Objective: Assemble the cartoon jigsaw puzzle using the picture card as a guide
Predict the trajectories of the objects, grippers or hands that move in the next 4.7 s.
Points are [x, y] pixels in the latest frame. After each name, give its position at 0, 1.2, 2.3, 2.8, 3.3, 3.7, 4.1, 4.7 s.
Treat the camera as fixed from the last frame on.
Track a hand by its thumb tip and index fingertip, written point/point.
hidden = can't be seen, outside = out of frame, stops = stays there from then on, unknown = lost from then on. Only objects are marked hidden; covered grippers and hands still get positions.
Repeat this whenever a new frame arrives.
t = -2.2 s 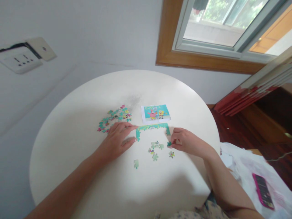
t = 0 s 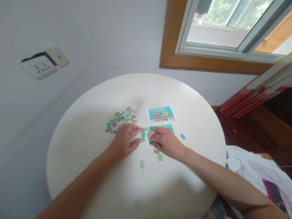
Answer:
teal jigsaw edge piece: [151, 142] [144, 144] stops
left hand: [139, 139]/[143, 131] [136, 140]/[141, 140] [135, 138]/[141, 137] [139, 139]/[143, 131] stops
right hand: [152, 144]/[151, 142] [147, 146]/[145, 142] [171, 125]/[166, 125] [189, 135]/[183, 133] [187, 137]/[182, 136] [187, 137]/[182, 137] [185, 138]/[182, 136] [185, 139]/[181, 135]

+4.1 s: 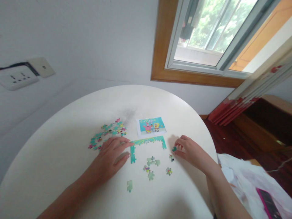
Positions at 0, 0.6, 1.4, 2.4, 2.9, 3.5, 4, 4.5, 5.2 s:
teal jigsaw edge piece: [174, 149] [174, 149] [169, 149] [167, 152] stops
left hand: [127, 153]/[132, 145] [127, 154]/[132, 145] [127, 153]/[132, 145] [127, 154]/[132, 146] [127, 154]/[132, 145] [127, 154]/[132, 146] [127, 154]/[132, 146] [129, 166]/[133, 162] [130, 181]/[125, 180]
right hand: [178, 151]/[175, 148] [177, 151]/[173, 147] [174, 151]/[172, 148] [170, 153]/[169, 152] [170, 152]/[168, 150] [172, 151]/[169, 150] [171, 150]/[169, 149] [167, 154]/[162, 153] [169, 151]/[164, 150]

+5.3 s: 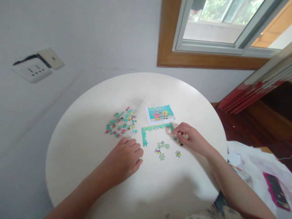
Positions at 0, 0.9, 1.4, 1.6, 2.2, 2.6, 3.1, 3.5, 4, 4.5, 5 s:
pale green jigsaw edge piece: [140, 160] [142, 161] [144, 158] [144, 156] [145, 153] [144, 152] [144, 152] [146, 154] [146, 153] [145, 148] [144, 149]
left hand: [142, 160]/[139, 160] [138, 163]/[139, 157] [141, 161]/[144, 157] [143, 161]/[144, 154] [143, 155]/[144, 152] [142, 153]/[142, 150] [143, 155]/[142, 150] [145, 158]/[144, 151] [145, 157]/[145, 152] [143, 149]/[141, 144] [141, 142]/[143, 141]
right hand: [178, 136]/[173, 135] [179, 134]/[174, 134] [178, 134]/[174, 133] [178, 134]/[174, 133] [178, 134]/[174, 134] [178, 134]/[174, 134] [179, 135]/[174, 135] [179, 135]/[174, 135] [179, 135]/[174, 136] [179, 135]/[173, 135] [148, 155]/[147, 147]

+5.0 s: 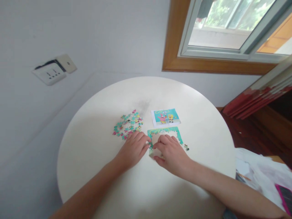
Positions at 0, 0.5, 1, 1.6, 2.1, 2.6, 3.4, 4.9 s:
left hand: [147, 144]/[149, 144] [147, 145]/[149, 143] [147, 144]/[149, 143] [147, 145]/[149, 144] [147, 144]/[149, 144] [147, 144]/[149, 144] [148, 141]/[149, 142] [166, 150]/[167, 148]
right hand: [154, 158]/[153, 150] [154, 157]/[153, 152] [155, 157]/[153, 151] [156, 156]/[152, 153] [156, 156]/[152, 154] [167, 143]/[161, 138] [192, 145]/[187, 145] [177, 153]/[175, 149]

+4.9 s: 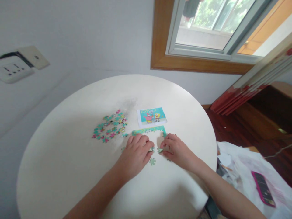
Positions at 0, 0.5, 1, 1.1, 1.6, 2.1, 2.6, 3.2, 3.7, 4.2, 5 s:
light green jigsaw piece: [160, 150] [164, 149] [167, 144] [168, 144] [168, 145] [168, 145] [168, 145] [169, 146] stops
left hand: [151, 152]/[152, 149] [150, 152]/[151, 150] [157, 154]/[161, 150] [158, 154]/[163, 150] [160, 154]/[166, 149] [161, 155]/[168, 149] [161, 156]/[167, 150] [161, 156]/[168, 151] [161, 154]/[167, 148] [162, 155]/[168, 150] [163, 156]/[169, 150]
right hand: [162, 153]/[160, 150] [166, 150]/[161, 149] [167, 147]/[167, 143] [166, 149]/[166, 143] [171, 147]/[169, 145] [173, 147]/[171, 148] [173, 147]/[170, 146] [174, 147]/[170, 146] [174, 148]/[172, 148] [173, 149]/[172, 145] [175, 149]/[170, 146]

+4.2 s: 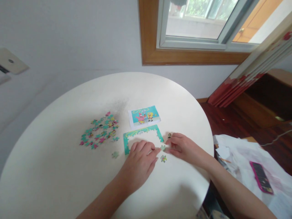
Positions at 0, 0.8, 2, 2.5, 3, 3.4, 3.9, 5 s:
light green jigsaw piece: [163, 148] [164, 147] [165, 148] [165, 144] [163, 143] [163, 143] [163, 142] [162, 145]
left hand: [155, 158]/[162, 152] [156, 158]/[163, 151] [157, 157]/[165, 149] [157, 156]/[164, 147] [156, 155]/[163, 146] [156, 158]/[165, 148] [157, 156]/[165, 147] [122, 160]/[122, 160]

